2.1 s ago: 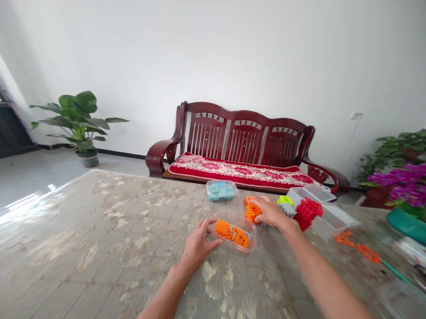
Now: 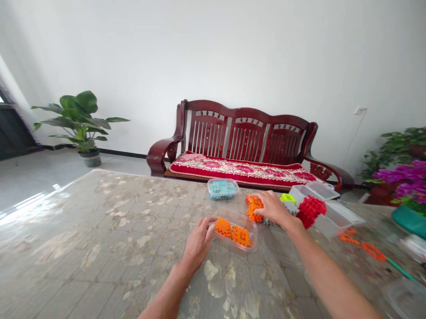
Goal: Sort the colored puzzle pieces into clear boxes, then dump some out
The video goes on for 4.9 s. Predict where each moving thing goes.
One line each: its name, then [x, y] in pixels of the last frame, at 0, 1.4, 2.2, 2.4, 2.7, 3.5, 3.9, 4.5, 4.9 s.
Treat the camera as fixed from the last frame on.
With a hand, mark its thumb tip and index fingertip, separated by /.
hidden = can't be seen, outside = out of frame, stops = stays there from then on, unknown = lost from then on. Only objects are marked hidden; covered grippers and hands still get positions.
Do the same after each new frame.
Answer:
orange puzzle piece: hidden [254, 211] [254, 210] [255, 208] [233, 219] hidden hidden hidden hidden
orange puzzle piece: hidden hidden hidden hidden hidden [255, 211] [254, 211] [246, 229] [245, 240]
right hand: [257, 210]/[251, 196] [256, 218]/[251, 202] [256, 217]/[251, 201] [256, 211]/[252, 197] [234, 229]/[230, 211] [258, 214]/[253, 201] [256, 217]/[250, 205] [249, 238]/[241, 219] [250, 236]/[241, 233]

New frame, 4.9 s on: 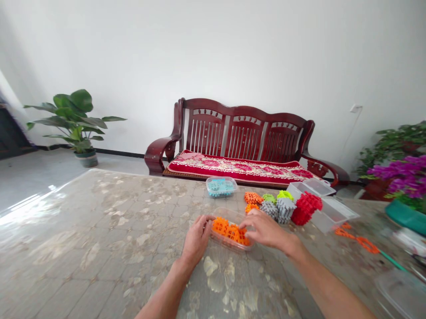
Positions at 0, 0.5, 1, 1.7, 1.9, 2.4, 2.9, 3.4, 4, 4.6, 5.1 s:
orange puzzle piece: [252, 209] [252, 210] [253, 207] [232, 228] [231, 230] hidden hidden hidden hidden hidden hidden
orange puzzle piece: hidden hidden hidden [255, 210] [255, 210] [255, 210] [252, 211] [251, 209] [225, 225] [224, 227] hidden
right hand: [249, 232]/[240, 229] [256, 216]/[250, 204] [254, 210]/[247, 196] [237, 227]/[225, 226] [234, 227]/[226, 231] [235, 225]/[228, 226] [257, 214]/[248, 206] [254, 214]/[248, 202] [228, 224]/[223, 218] [227, 223]/[224, 225] [255, 209]/[252, 204]

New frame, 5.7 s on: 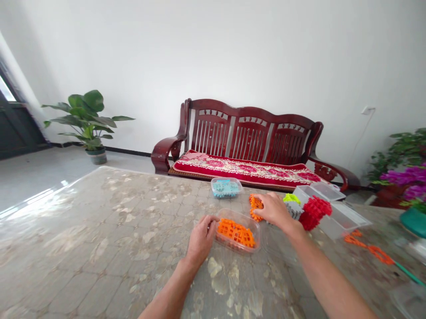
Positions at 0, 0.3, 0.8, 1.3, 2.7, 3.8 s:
orange puzzle piece: [257, 207] [231, 221] [227, 220] [228, 217] [228, 217] hidden
right hand: [255, 211]/[253, 199] [232, 230]/[228, 215] [238, 216]/[231, 213] [256, 218]/[250, 212] [244, 218]/[238, 217] [268, 192]/[263, 190]

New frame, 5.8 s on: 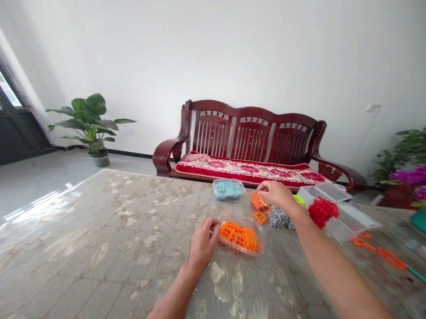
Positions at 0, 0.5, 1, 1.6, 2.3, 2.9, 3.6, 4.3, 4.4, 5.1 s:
right hand: [261, 194]/[258, 194] [241, 217]/[235, 220] [241, 222]/[237, 222] [236, 222]/[230, 223] [238, 213]/[233, 216] [241, 214]/[238, 216] [240, 221]/[234, 220] [248, 228]/[240, 227] [247, 235]/[242, 238] [236, 220]/[236, 224]

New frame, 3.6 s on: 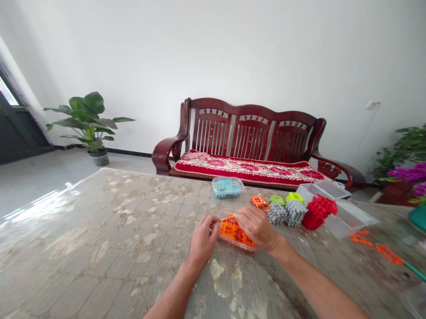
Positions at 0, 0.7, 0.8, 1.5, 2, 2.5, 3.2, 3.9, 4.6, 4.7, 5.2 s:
right hand: [240, 219]/[233, 218] [247, 225]/[239, 225] [246, 233]/[241, 235] [236, 218]/[236, 222] [238, 212]/[238, 217] [239, 212]/[238, 215] [236, 215]/[237, 218] [243, 222]/[236, 224] [252, 225]/[247, 225] [251, 223]/[246, 225] [255, 213]/[249, 214]

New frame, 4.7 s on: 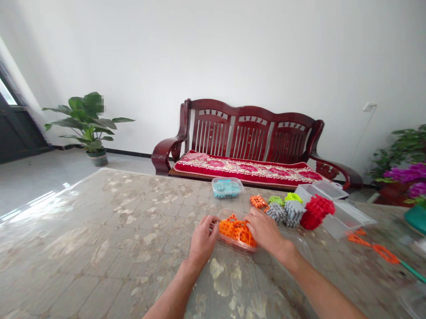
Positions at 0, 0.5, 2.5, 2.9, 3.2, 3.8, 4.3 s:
orange puzzle piece: hidden hidden [256, 215] [257, 209] [233, 214] [225, 225] hidden
right hand: [250, 223]/[245, 225] [254, 213]/[248, 214] [254, 219]/[256, 213] [259, 214]/[260, 205] [237, 219]/[233, 206] [227, 223]/[225, 225] [253, 197]/[253, 194]

